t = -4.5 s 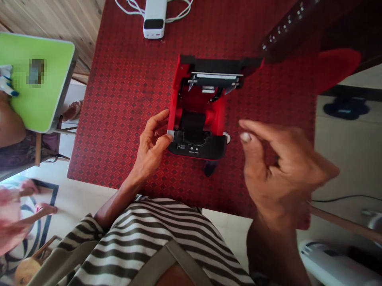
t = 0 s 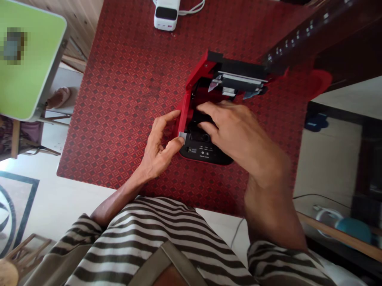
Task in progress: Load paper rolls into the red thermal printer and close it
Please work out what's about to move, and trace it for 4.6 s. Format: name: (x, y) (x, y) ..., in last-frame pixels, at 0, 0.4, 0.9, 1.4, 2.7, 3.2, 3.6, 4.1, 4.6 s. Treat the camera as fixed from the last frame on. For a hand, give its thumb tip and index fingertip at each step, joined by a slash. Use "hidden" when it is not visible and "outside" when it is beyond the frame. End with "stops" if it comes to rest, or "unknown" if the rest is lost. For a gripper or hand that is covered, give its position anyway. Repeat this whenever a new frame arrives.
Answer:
red and black thermal printer: (214, 111) (216, 110) (222, 110) (222, 110) (217, 124) (212, 123) (212, 124) (212, 124) (215, 117)
left hand: (183, 139)/(182, 114) (183, 138)/(182, 113) (202, 132)/(212, 134) (198, 142)/(213, 145) (194, 132)/(187, 95) (186, 127)/(175, 102) (186, 139)/(182, 111) (185, 137)/(182, 111) (186, 138)/(183, 108)
right hand: (204, 121)/(191, 120) (211, 137)/(199, 140) (216, 136)/(206, 140) (223, 152)/(213, 152) (232, 150)/(219, 130) (228, 151)/(226, 127) (211, 156)/(221, 131) (233, 165)/(238, 146) (229, 164)/(231, 147)

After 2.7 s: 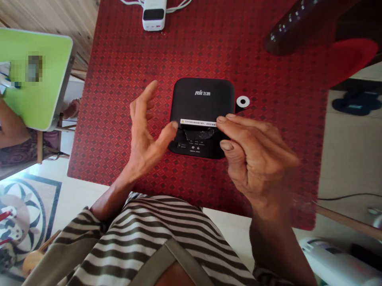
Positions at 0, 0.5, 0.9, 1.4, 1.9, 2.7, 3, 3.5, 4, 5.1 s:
red and black thermal printer: (202, 118) (201, 118) (201, 119) (202, 118) (203, 111) (203, 106) stops
black paper roll with wide core: (194, 118) (194, 118) (194, 118) (194, 118) (194, 118) (195, 111) (194, 113) (197, 116) hidden (232, 142)
left hand: (178, 128)/(168, 92) (176, 124)/(166, 101) (175, 136)/(171, 109) (174, 134)/(171, 109) (174, 134)/(171, 106) (172, 136)/(170, 109) (173, 136)/(171, 109) (173, 136)/(171, 109) (171, 137)/(168, 108) (169, 137)/(167, 107)
right hand: (221, 143)/(203, 124) (219, 145)/(209, 120) (202, 151)/(212, 125) (226, 159)/(232, 139) (224, 158)/(227, 141) (188, 109)/(184, 113) (189, 114)/(183, 114) (193, 119)/(188, 116) unknown

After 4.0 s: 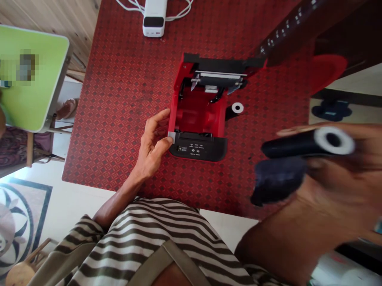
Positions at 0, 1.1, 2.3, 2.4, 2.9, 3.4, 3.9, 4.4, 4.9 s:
red and black thermal printer: (202, 111) (201, 111) (203, 109) (203, 109) (203, 109) (203, 109) (203, 109) (203, 109) (201, 121)
black paper roll with narrow core: (235, 110) (232, 109) (198, 120) (196, 120) (193, 117) (195, 122) stops
left hand: (172, 140)/(169, 112) (169, 140)/(168, 110) (180, 139)/(194, 136) (178, 134)/(192, 133) (179, 128)/(189, 128) (182, 125)/(190, 126) (190, 134)/(203, 135) (184, 142)/(199, 146) (187, 144)/(199, 147)

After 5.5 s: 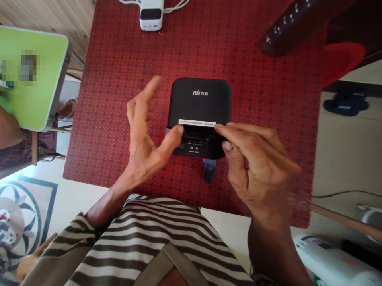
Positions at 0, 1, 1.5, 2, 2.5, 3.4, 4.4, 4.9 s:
red and black thermal printer: (199, 118) (199, 118) (198, 118) (200, 111) (202, 105) stops
black paper roll with narrow core: (193, 118) (193, 118) (193, 118) (193, 118) (193, 118) (191, 115) (235, 98) (234, 99)
left hand: (185, 134)/(174, 91) (172, 135)/(170, 109) (171, 134)/(167, 110) (170, 135)/(166, 112) (170, 135)/(167, 112) (163, 127)/(167, 114) stops
right hand: (221, 143)/(206, 127) (232, 154)/(241, 131) (228, 155)/(237, 137) (226, 156)/(237, 140) (192, 117)/(183, 118) (193, 120)/(187, 119) (222, 106)/(227, 97) (220, 151)/(217, 134)

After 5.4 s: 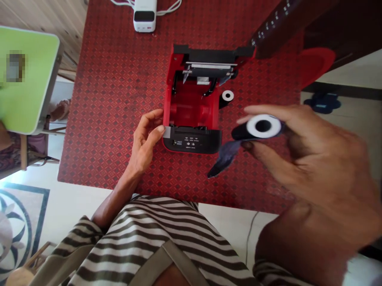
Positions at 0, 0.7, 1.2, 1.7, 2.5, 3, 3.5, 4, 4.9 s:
red and black thermal printer: (196, 103) (196, 103) (196, 103) (196, 103) (196, 103) (196, 103) (193, 114) stops
black paper roll with wide core: (258, 128) (189, 111) (187, 115) stops
left hand: (162, 126)/(162, 113) (164, 128)/(165, 116) (164, 128)/(165, 116) (166, 126)/(163, 114) (188, 124)/(198, 126) (184, 134)/(194, 139) (181, 137)/(196, 141) (181, 138)/(195, 140) (166, 123)/(159, 101)
right hand: (239, 138)/(229, 115) (185, 113)/(182, 119) (191, 115)/(179, 117) (189, 125)/(181, 135) (209, 125)/(196, 131) (229, 120)/(226, 102) (243, 104)/(218, 87) (218, 134)/(199, 123) (215, 140)/(207, 121)

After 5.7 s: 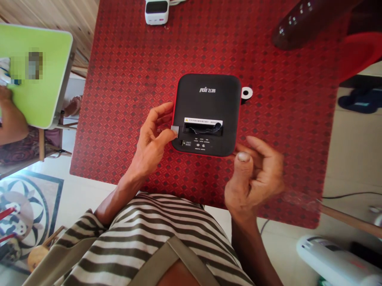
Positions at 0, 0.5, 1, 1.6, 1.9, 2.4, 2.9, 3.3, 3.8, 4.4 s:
red and black thermal printer: (207, 114) (208, 109) (209, 101) stops
black paper roll with narrow core: (245, 95) (245, 95) (245, 95) (245, 95) (245, 95) (245, 95) (245, 95) (243, 95) (349, 89) (201, 109)
black paper roll with wide core: (199, 113) (199, 113) (199, 113) (200, 111) (215, 108) (242, 132) (232, 132) (232, 132) (232, 132) hidden
left hand: (174, 127)/(174, 106) (177, 129)/(173, 107) (179, 133)/(173, 109) (179, 133)/(173, 110) (178, 133)/(173, 109) (176, 134)/(172, 108) (175, 133)/(172, 108) (176, 134)/(173, 108) (185, 140)/(172, 104) (189, 132)/(197, 131)
right hand: (233, 153)/(246, 135) (240, 150)/(243, 135) (198, 114)/(189, 115) (198, 113)/(192, 114) (214, 124)/(208, 112) (228, 136)/(232, 127) (229, 140)/(232, 126) (229, 106)/(234, 89) (301, 99)/(305, 82) (209, 114)/(197, 116)

